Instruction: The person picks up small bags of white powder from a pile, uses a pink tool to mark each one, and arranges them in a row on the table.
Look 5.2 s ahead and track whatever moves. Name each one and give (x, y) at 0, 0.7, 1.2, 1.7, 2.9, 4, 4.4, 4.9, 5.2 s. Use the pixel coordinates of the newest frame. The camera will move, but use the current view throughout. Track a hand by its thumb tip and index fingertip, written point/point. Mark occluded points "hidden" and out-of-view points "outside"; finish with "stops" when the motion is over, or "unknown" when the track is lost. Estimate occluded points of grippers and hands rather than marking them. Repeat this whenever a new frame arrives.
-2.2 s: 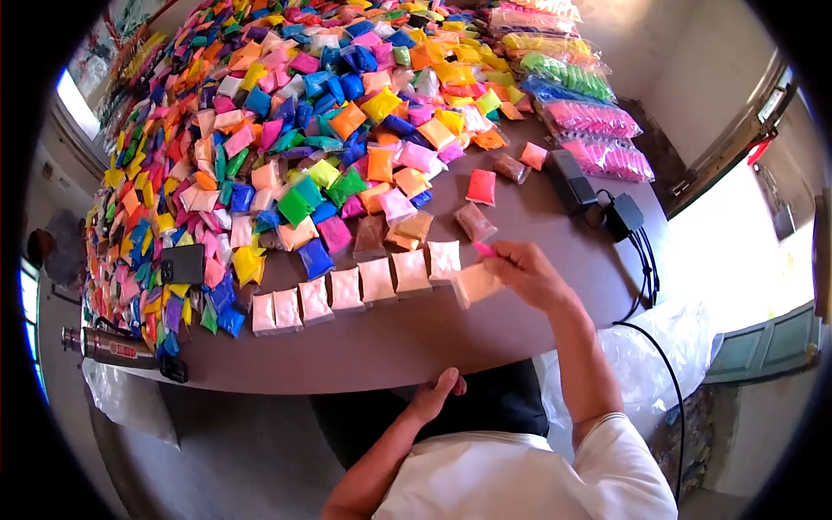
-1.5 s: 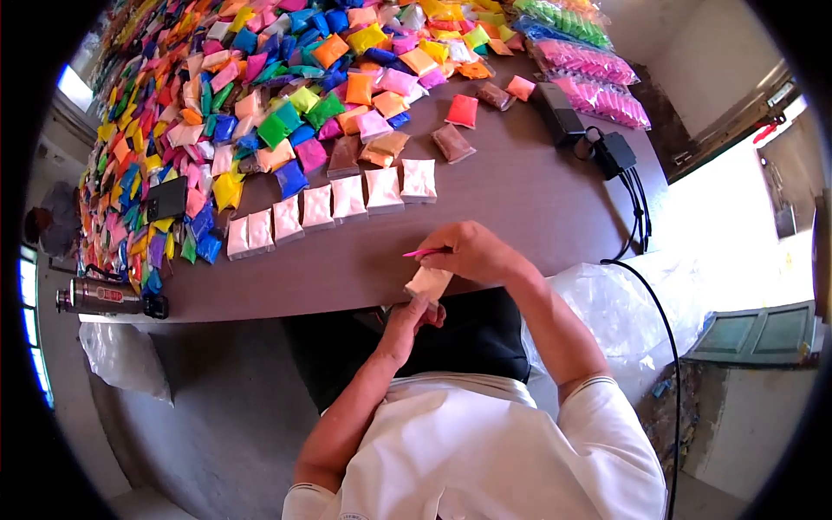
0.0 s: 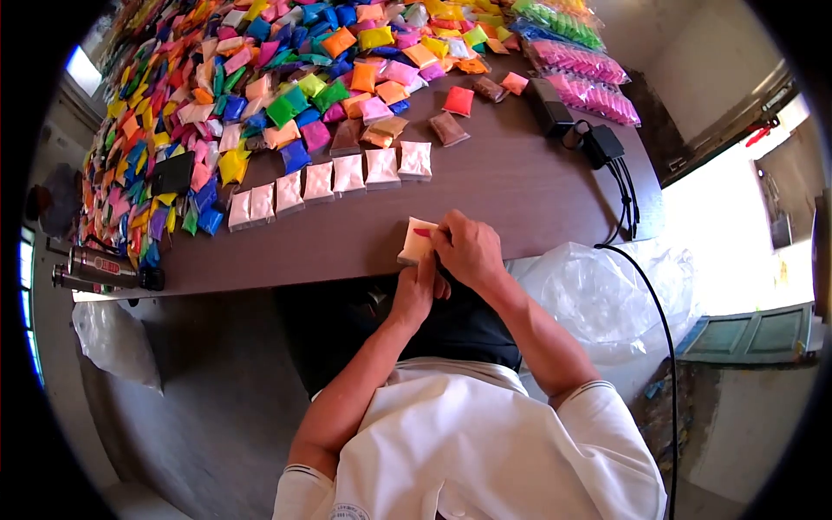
pink plastic tool: (424, 233) (413, 237) (407, 219) (415, 241) (424, 197) (448, 195) (432, 244) (430, 233) (438, 214)
left hand: (430, 247)/(442, 277) (430, 251)/(438, 290) (427, 246)/(437, 288) (426, 248)/(438, 280) (442, 275)/(436, 305) (429, 258)/(434, 282) (431, 254)/(437, 281) (432, 250)/(439, 277) (433, 253)/(439, 273)
right hand: (439, 230)/(449, 232) (430, 233)/(435, 228) (424, 209)/(432, 212) (434, 238)/(442, 234) (435, 217)/(433, 218) (452, 208)/(458, 220) (449, 242)/(459, 242) (445, 230)/(456, 233) (452, 215)/(461, 218)

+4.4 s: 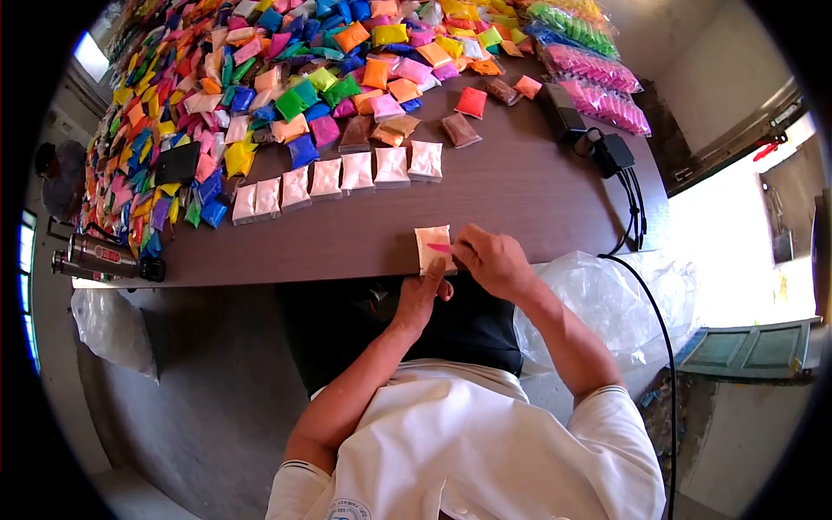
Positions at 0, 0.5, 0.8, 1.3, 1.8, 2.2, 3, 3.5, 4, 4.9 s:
pink plastic tool: (441, 247) (439, 236) (448, 217) (427, 246) (414, 231) (429, 243) (438, 235) (478, 183) (468, 134) (419, 147)
pale peach powder bag: (434, 248) (436, 245) (437, 245) (431, 246) (431, 246) (436, 246) (437, 245) (470, 197) (461, 148) (426, 162)
brown powder bag: (460, 130) (460, 130) (460, 130) (460, 130) (460, 130) (460, 130) (460, 130) (460, 130) (450, 112) (449, 114)
left hand: (439, 257)/(443, 285) (440, 254)/(445, 280) (441, 256)/(445, 276) (442, 251)/(445, 284) (438, 253)/(439, 291) (443, 258)/(447, 285) (443, 256)/(446, 280) (438, 273)/(429, 301) (400, 281)/(394, 301) (404, 283)/(398, 292)
right hand: (457, 246)/(468, 246) (454, 233)/(465, 237) (462, 219)/(470, 223) (445, 236)/(458, 238) (431, 223)/(440, 222) (448, 239)/(455, 237) (447, 240)/(451, 229) (477, 191)/(483, 176) (467, 143)/(468, 130) (418, 151)/(423, 153)

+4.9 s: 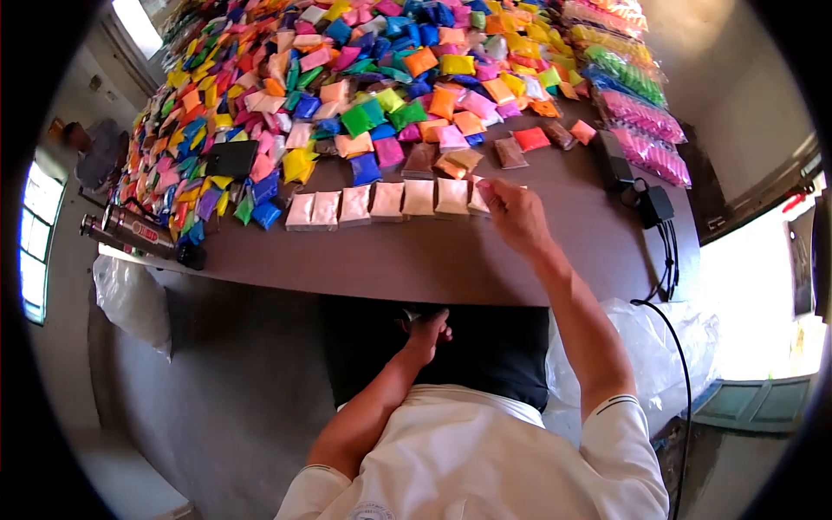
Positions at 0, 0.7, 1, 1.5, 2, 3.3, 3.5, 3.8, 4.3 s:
pink plastic tool: (485, 185) (351, 228) (341, 237) (418, 204) (448, 203) (351, 123) (363, 115) (380, 105) hidden
pale peach powder bag: (482, 196) (504, 201) stops
pale peach powder bag: (451, 198) (451, 198) (451, 198) (450, 191) (432, 211) stops
green powder bag: (355, 120) (355, 120) (355, 120) (355, 120) (355, 120) (355, 112) (359, 109) (378, 111) (408, 115)
left hand: (447, 310)/(440, 318) (439, 300)/(437, 312) (439, 298)/(443, 300) (439, 296)/(442, 298) (440, 295)/(443, 297) (431, 294)/(435, 291) (426, 294)/(432, 291) (406, 303)/(420, 295) (402, 301)/(416, 299)
right hand: (484, 189)/(487, 191) (364, 230)/(370, 223) (354, 241)/(360, 233) (427, 206)/(429, 199) (452, 210)/(454, 200) (349, 129)/(351, 122) (329, 130)/(329, 115) (384, 109)/(389, 103) (347, 119)/(342, 97)

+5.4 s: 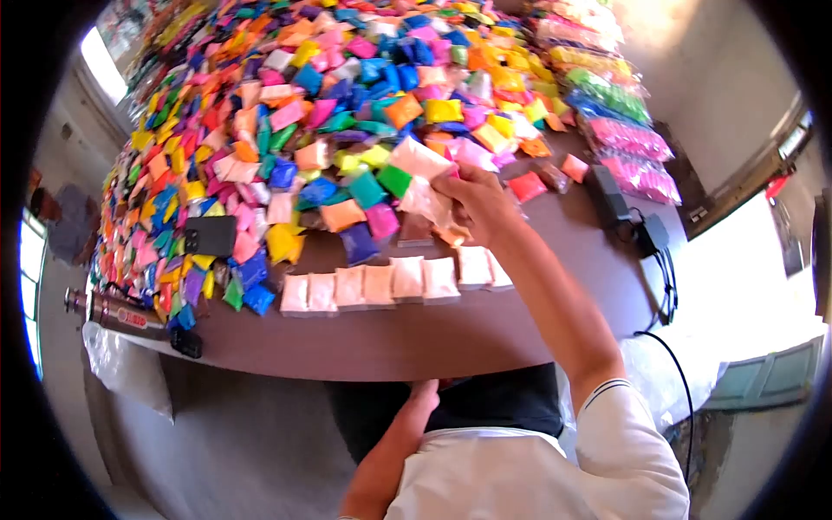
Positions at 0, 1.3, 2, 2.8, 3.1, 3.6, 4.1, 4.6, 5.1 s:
pink plastic tool: (451, 170) (539, 326) (510, 351) (512, 363) (497, 363) (500, 349) (495, 362) (500, 333) (486, 356)
pale peach powder bag: (419, 160) (526, 344) (491, 366) (492, 362) stops
pale peach powder bag: (424, 200) (546, 251) stops
left hand: (435, 357)/(436, 355) (492, 373)/(487, 389) (498, 377)/(504, 380) (490, 373)/(494, 394) (490, 369)/(496, 392) (491, 369)/(493, 394) (500, 371)/(492, 399) stops
right hand: (437, 179)/(434, 182) (534, 340)/(537, 336) (505, 361)/(512, 354) (524, 366)/(526, 367) (510, 368)/(516, 365) (512, 352)/(519, 350) (516, 361)/(522, 359) (515, 335)/(521, 333) (502, 351)/(511, 352)

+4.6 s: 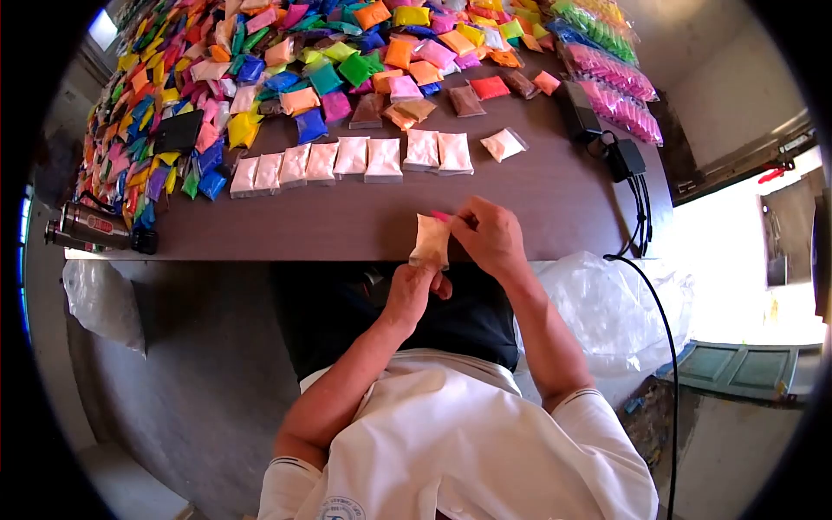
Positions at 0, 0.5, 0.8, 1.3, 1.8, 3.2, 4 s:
pink plastic tool: (442, 216) (423, 237) (419, 232) (418, 219) (441, 229) (431, 224) (442, 216)
right hand: (459, 220)/(466, 220) (440, 232)/(452, 235) (438, 229)/(447, 230) (437, 215)/(446, 217) (460, 228)/(469, 229) (449, 226)/(461, 228) (458, 218)/(471, 218)

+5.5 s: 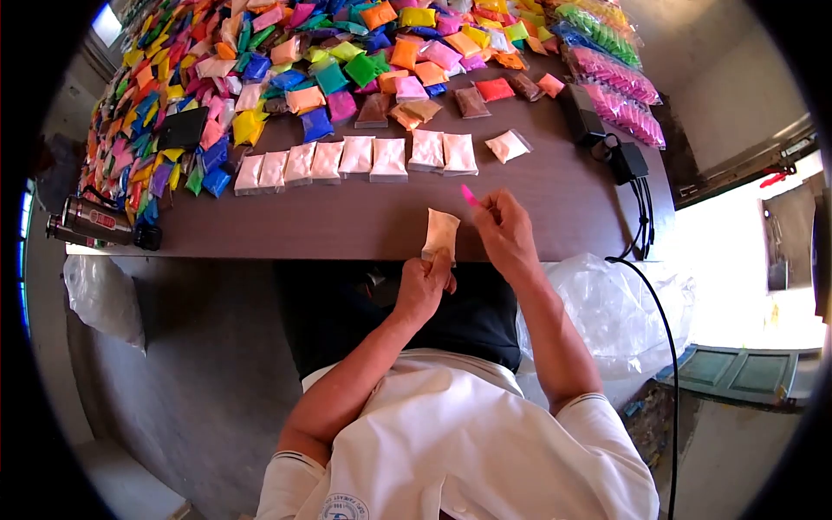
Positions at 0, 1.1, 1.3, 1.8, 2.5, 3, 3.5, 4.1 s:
pink plastic tool: (469, 196) (459, 204) (456, 195) (420, 226) (436, 236) (437, 245) (441, 230) (433, 237)
pale peach powder bag: (441, 235) (419, 227) (419, 227) (420, 237) (441, 234) stops
left hand: (447, 249)/(450, 275) (422, 250)/(439, 287) (415, 247)/(434, 288) (408, 241)/(428, 270) (444, 248)/(450, 283) (453, 254)/(453, 285) (453, 246)/(458, 272) (453, 246)/(456, 282)
right hand: (475, 208)/(484, 208) (466, 212)/(472, 215) (461, 209)/(462, 207) (443, 226)/(437, 219) (457, 239)/(460, 238) (455, 240)/(461, 238) (460, 228)/(469, 227) (453, 233)/(458, 232)

